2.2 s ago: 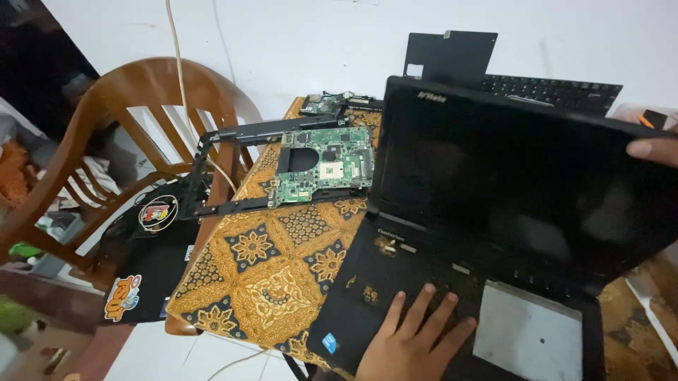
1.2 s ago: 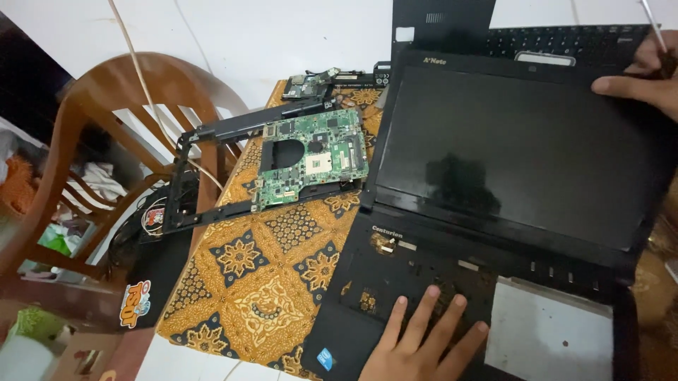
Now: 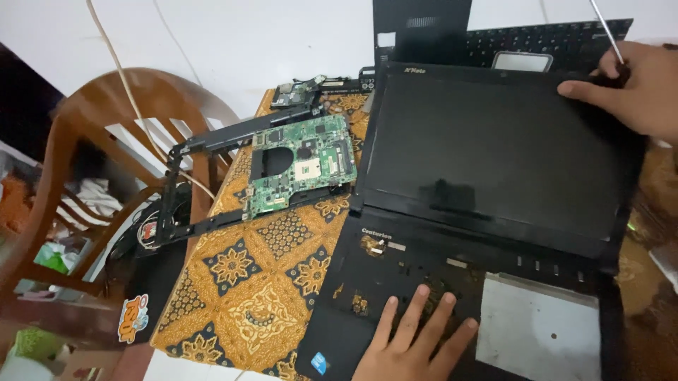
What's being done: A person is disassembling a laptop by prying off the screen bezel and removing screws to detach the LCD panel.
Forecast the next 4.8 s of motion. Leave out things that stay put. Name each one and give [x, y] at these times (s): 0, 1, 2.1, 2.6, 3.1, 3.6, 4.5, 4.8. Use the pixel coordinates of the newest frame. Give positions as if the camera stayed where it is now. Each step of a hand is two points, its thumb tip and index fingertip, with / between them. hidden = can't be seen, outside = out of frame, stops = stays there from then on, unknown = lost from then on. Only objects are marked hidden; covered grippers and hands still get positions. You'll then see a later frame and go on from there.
black laptop: [485, 228] [458, 233] [488, 239] [492, 235] [494, 229] [493, 231] [485, 230] [485, 230]
yellow-handled flat screwdriver: [612, 40] [593, 263] hidden hidden [418, 229] [353, 225] [373, 257] [362, 254]
black screen bezel: [503, 159] [493, 149] stops
left hand: [476, 377]/[476, 318] [474, 341]/[451, 273] [368, 220]/[366, 204] [365, 219]/[358, 203] [355, 225]/[343, 209] [347, 232]/[342, 215] [333, 224]/[338, 213] [360, 229]/[359, 238]
right hand: [563, 87]/[614, 84] [579, 285]/[617, 301] [594, 271]/[634, 297] [583, 268]/[597, 274] [428, 233]/[418, 223] [364, 213]/[374, 216] [370, 248]/[371, 247] [362, 255]/[363, 249]

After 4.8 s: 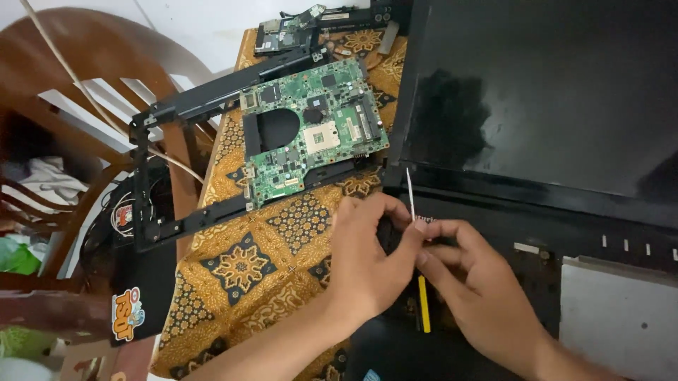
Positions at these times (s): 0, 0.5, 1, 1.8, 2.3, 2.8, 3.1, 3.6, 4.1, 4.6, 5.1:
yellow-handled flat screwdriver: [417, 249] [388, 203] [365, 208] [376, 203] [380, 202] [378, 199] [373, 200] [369, 203] [369, 205] [371, 209] [415, 191]
left hand: [417, 219]/[413, 229] [387, 209]/[395, 222] [350, 214]/[359, 226] [359, 205]/[371, 223] [370, 203]/[374, 216] [360, 200]/[373, 220] [357, 199]/[374, 213] [362, 207]/[375, 222] [359, 207]/[372, 222] [358, 210]/[368, 229] [408, 200]/[416, 186]
right hand: [418, 250]/[412, 238] [453, 265]/[448, 224] [451, 266]/[449, 219] [454, 268]/[454, 222] [454, 268]/[454, 222] [454, 268]/[455, 222] [454, 269]/[454, 222] [452, 269]/[451, 220] stops

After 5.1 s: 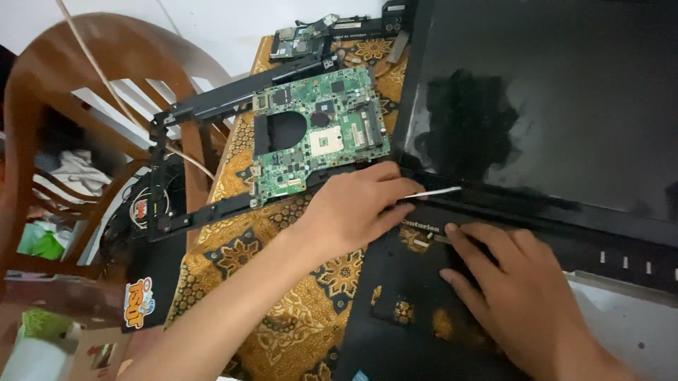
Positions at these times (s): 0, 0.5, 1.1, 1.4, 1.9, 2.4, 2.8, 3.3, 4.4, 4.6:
black laptop: [538, 203] [538, 203] [538, 203] [538, 203] [538, 203] [549, 212] [552, 222] [551, 215] [539, 210] [534, 218]
yellow-handled flat screwdriver: [415, 196] [425, 198] [421, 213] [420, 215] [417, 182] [375, 75] [357, 104] [348, 110] [363, 147] [361, 150]
black screen bezel: [551, 103] [551, 103] [551, 103] [551, 103] [551, 103] [577, 112] [576, 131] [580, 119] [568, 111] [561, 121]
left hand: [408, 204]/[417, 190] [388, 191]/[393, 196] [396, 193]/[393, 206] [395, 197]/[405, 198] [400, 173]/[405, 161] [442, 68]/[439, 54] [434, 101]/[410, 90] [418, 122]/[422, 70] [402, 151]/[391, 147] [399, 157]/[385, 172]
right hand: [448, 275]/[447, 229] [448, 278]/[449, 233] [450, 278]/[449, 234] [449, 280]/[448, 234] [447, 280]/[449, 236] [450, 285]/[451, 235] [450, 290]/[449, 237] [454, 290]/[451, 237] [663, 270]/outside [659, 276]/outside

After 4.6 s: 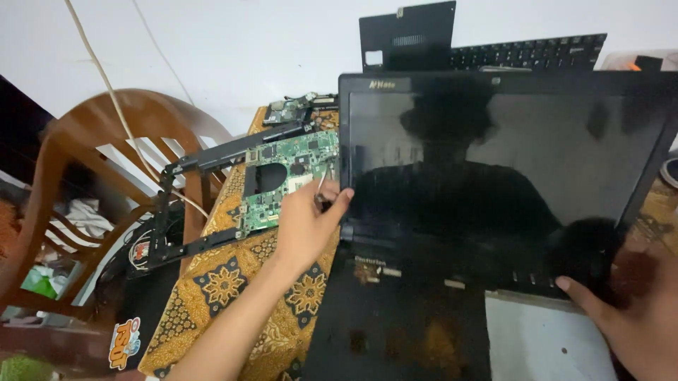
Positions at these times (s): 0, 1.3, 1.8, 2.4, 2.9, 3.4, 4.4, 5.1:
yellow-handled flat screwdriver: [320, 187] [311, 114] [320, 113] [316, 102] [316, 101] [322, 95] [533, 80] [526, 95]
black screen bezel: [496, 169] [506, 185] [498, 185] [498, 187] [504, 186] [503, 186] [499, 182] [483, 187]
left hand: [348, 193]/[339, 204] [337, 134]/[314, 102] [338, 136]/[320, 108] [333, 127]/[317, 100] [338, 135]/[313, 113] [343, 135]/[311, 126] [497, 128]/[488, 107] [465, 119]/[494, 103]
right hand: [564, 288]/[616, 244] [564, 293]/[623, 258] [565, 291]/[621, 257] [564, 294]/[624, 259] [565, 296]/[626, 258] [565, 292]/[621, 261] [568, 283]/[589, 249] [563, 143]/[576, 98]

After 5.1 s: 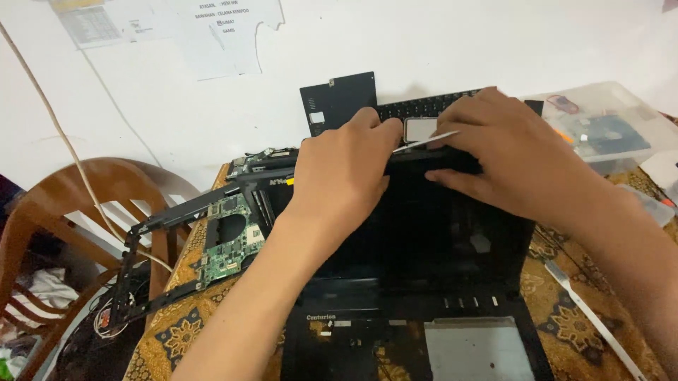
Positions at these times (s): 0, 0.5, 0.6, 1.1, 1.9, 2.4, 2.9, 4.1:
black laptop: [408, 275] [400, 276] [403, 278] [402, 277] [404, 278] [402, 278] [404, 284] [389, 297]
yellow-handled flat screwdriver: [400, 149] [358, 137] [344, 126] [270, 128] [275, 122] [272, 123] [272, 128] [254, 144]
black screen bezel: [400, 220] [420, 249] [418, 251] [401, 229] [404, 222] [396, 215] [398, 222] [445, 232]
left hand: [363, 169]/[378, 157] [412, 169]/[331, 171] [382, 161]/[349, 174] [291, 167]/[320, 162] [292, 164]/[313, 171] [289, 167]/[311, 167] [288, 174]/[313, 170] [291, 167]/[303, 171]
right hand: [437, 181]/[437, 148] [550, 229]/[538, 201] [554, 246]/[556, 226] [535, 258]/[529, 253] [530, 291]/[524, 287] [522, 275]/[523, 266] [513, 304]/[524, 299] [553, 327]/[535, 326]

